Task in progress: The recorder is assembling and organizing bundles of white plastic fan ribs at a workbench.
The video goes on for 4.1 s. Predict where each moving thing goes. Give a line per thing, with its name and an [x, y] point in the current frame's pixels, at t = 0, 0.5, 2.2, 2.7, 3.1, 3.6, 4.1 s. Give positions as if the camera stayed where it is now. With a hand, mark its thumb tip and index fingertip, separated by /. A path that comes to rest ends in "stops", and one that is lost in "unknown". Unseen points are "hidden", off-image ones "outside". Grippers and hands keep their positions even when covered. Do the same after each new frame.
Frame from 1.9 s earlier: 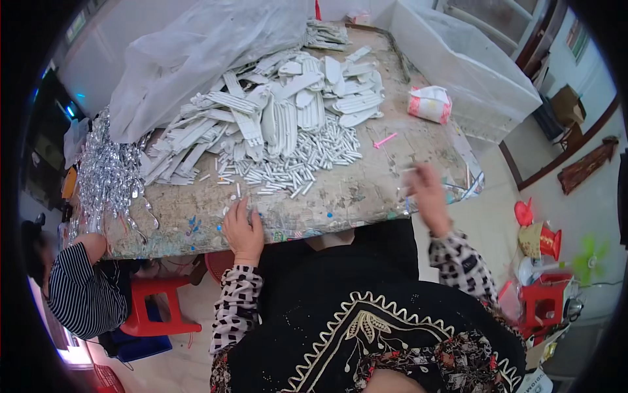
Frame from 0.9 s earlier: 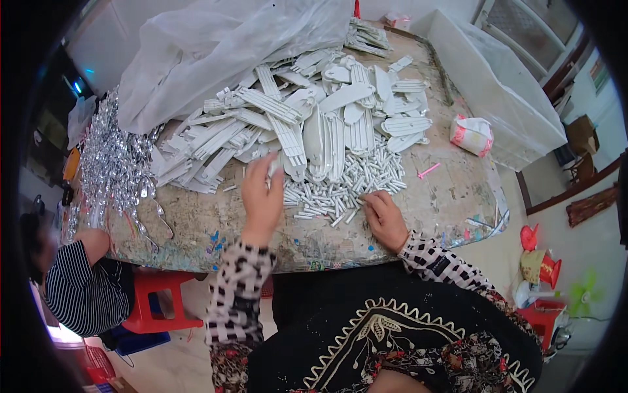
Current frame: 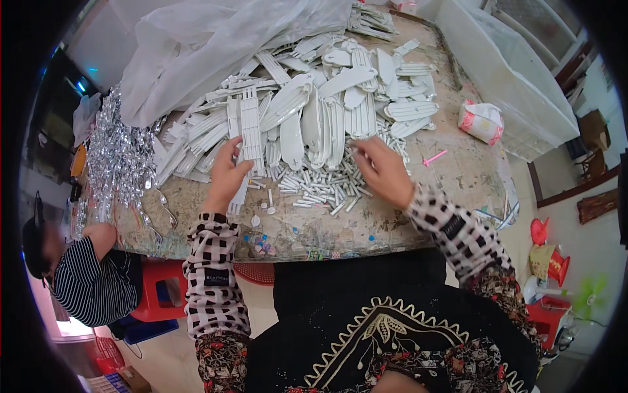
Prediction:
white slotted plastic strip: [251, 130] [256, 167] [350, 209] [354, 208] [364, 215] [350, 198] [371, 227]
white curved ribbed plastic blade: [334, 128] [308, 130] [436, 170] [426, 185] [411, 183] [395, 183] [415, 213]
left hand: [251, 163]/[242, 138] [247, 195]/[233, 181] [391, 184]/[395, 184] [387, 164]/[403, 165] [397, 171]/[398, 158] [394, 177]/[389, 161] [413, 219]/[402, 199]
right hand: [360, 156]/[357, 145] [315, 136]/[322, 115] [433, 181]/[443, 163] [432, 193]/[424, 177] [413, 210]/[412, 180] [398, 214]/[399, 183] [424, 208]/[422, 195]

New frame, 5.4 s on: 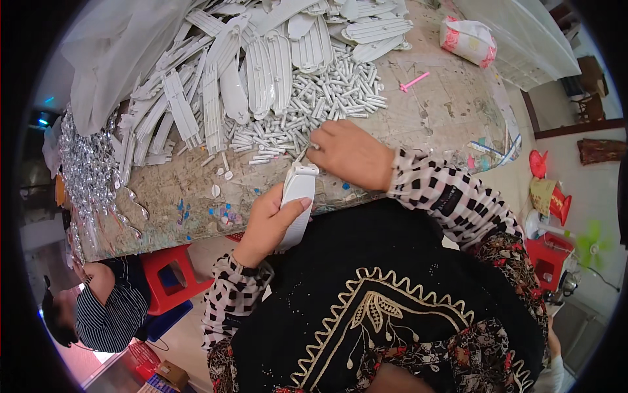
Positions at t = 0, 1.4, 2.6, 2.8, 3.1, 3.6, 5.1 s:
white slotted plastic strip: [289, 201] [329, 165] [352, 164] [412, 157] [465, 143] [550, 109] hidden
white curved ribbed plastic blade: [297, 201] [333, 170] [357, 158] [412, 148] [466, 140] [551, 107] hidden
small white plastic pin: [301, 155] [340, 160] [351, 106] [393, 78] [455, 92] hidden hidden
left hand: [306, 199]/[308, 197] [327, 182]/[317, 179] [373, 150]/[359, 141] [428, 119]/[415, 114] [438, 139]/[431, 134] [400, 145]/[402, 145] [385, 177]/[392, 163]
right hand: [324, 160]/[318, 153] [347, 166]/[346, 156] [384, 132]/[374, 129] [422, 195]/[397, 186] [476, 180]/[471, 175] [544, 145]/[548, 145] [442, 30]/[430, 14]

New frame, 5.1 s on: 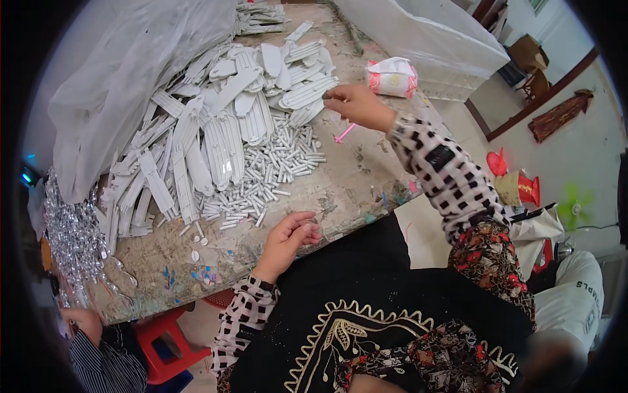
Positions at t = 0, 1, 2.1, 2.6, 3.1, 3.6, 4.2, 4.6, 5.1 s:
white slotted plastic strip: [184, 187] [184, 187] [227, 226] [245, 240] [258, 243] [268, 250] [259, 232] [291, 251] [309, 243]
white curved ribbed plastic blade: [308, 93] [277, 205] [276, 230] [293, 243] [278, 226] [282, 233] [274, 230] [301, 253] [313, 252]
left hand: [307, 225]/[314, 213] [247, 242]/[257, 235] [181, 251]/[187, 247] [179, 246]/[196, 212] [212, 240]/[209, 205] [234, 245]/[226, 208] [246, 225]/[237, 197] [289, 249]/[269, 197] [316, 248]/[306, 236]
right hand: [332, 100]/[325, 88] [266, 224]/[253, 199] [263, 255]/[241, 222] [266, 270]/[250, 254] [259, 254]/[248, 212] [269, 259]/[252, 223] [266, 255]/[254, 214] [297, 244]/[282, 223] [328, 227]/[321, 217]

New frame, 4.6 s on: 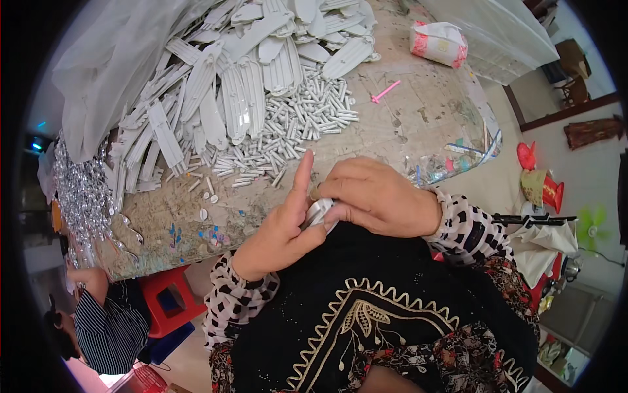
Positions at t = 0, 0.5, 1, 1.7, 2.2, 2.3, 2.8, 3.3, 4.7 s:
white slotted plastic strip: [314, 214] [350, 199] [323, 182] [316, 185] [307, 197] [306, 199] [305, 188] [296, 182] [490, 99]
white curved ribbed plastic blade: [324, 216] [352, 208] [326, 188] [319, 189] [311, 200] [309, 202] [310, 191] [299, 177] [489, 94]
small white plastic pin: hidden [354, 119] [345, 128] [327, 180] hidden hidden hidden [290, 133] [486, 51]
left hand: [322, 224]/[301, 152] [354, 223]/[342, 205] [319, 200]/[310, 192] [306, 203]/[300, 197] [300, 207]/[297, 203] [295, 209]/[294, 204] [294, 200]/[294, 195] [314, 164]/[307, 159] [356, 160]/[365, 158]
right hand: [336, 221]/[319, 192] [375, 200]/[369, 185] [353, 129]/[352, 121] [346, 182]/[338, 176] [321, 201]/[322, 192] [314, 196]/[320, 190] [282, 160]/[291, 165] [330, 164]/[331, 143] [486, 137]/[483, 135]

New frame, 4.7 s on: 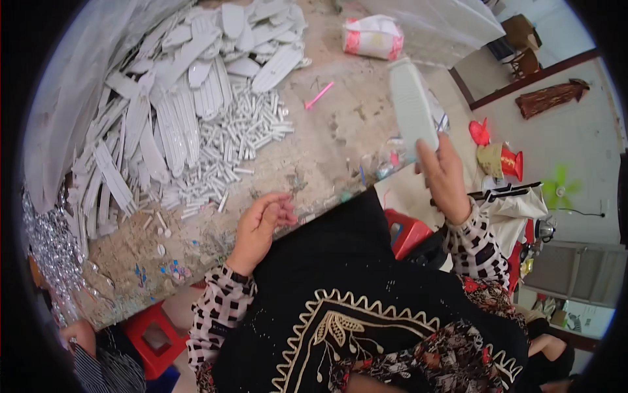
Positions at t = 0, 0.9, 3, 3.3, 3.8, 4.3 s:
white slotted plastic strip: [115, 177] [115, 177] [228, 224] [231, 252] [235, 253] [238, 257]
white curved ribbed plastic blade: [277, 68] [269, 89] [228, 260] [240, 291] [235, 236] [246, 244]
left hand: [276, 209]/[288, 202] [252, 249]/[264, 239] [162, 301]/[167, 279] [139, 293]/[170, 256] [157, 304]/[154, 254] [180, 306]/[166, 255]
right hand: [414, 156]/[412, 152] [268, 99]/[257, 87] [213, 333]/[180, 296] [236, 354]/[197, 319] [221, 318]/[187, 264] [240, 311]/[209, 266]

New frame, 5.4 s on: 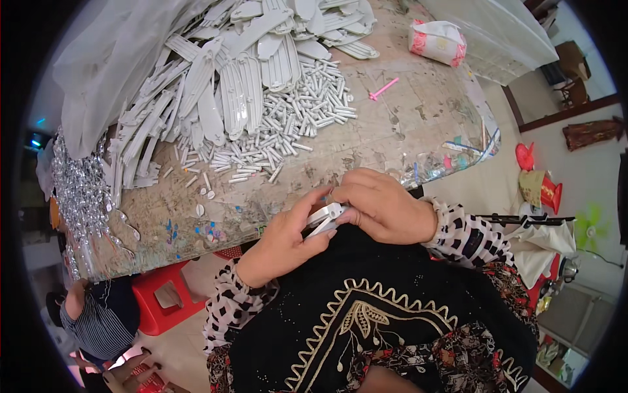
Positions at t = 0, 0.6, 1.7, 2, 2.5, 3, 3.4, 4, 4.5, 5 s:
white slotted plastic strip: [320, 215] [308, 184] [247, 230] [310, 183] [309, 178] [310, 169] [527, 114] [463, 138] [429, 142] hidden
white curved ribbed plastic blade: [324, 224] [312, 191] [313, 188] [313, 188] [312, 182] [313, 162] [527, 108] [463, 133] [422, 137] hidden
small white plastic pin: [346, 115] [357, 125] hidden hidden hidden [297, 121] [321, 115] [357, 108] [391, 103] hidden
left hand: [329, 234]/[324, 185] [310, 203]/[299, 196] [298, 196]/[293, 193] [297, 200]/[295, 196] [303, 192]/[298, 188] [310, 152]/[316, 142] [341, 177]/[345, 169] [347, 179]/[355, 171] [346, 192]/[354, 178] [333, 203]/[342, 190]
right hand: [343, 220]/[337, 200] [360, 129]/[362, 120] [317, 186]/[318, 180] [300, 159]/[312, 156] [288, 144]/[299, 149] [342, 195]/[335, 185] [506, 165]/[502, 152] [484, 169]/[485, 166] [476, 141]/[462, 162] [381, 55]/[377, 51]

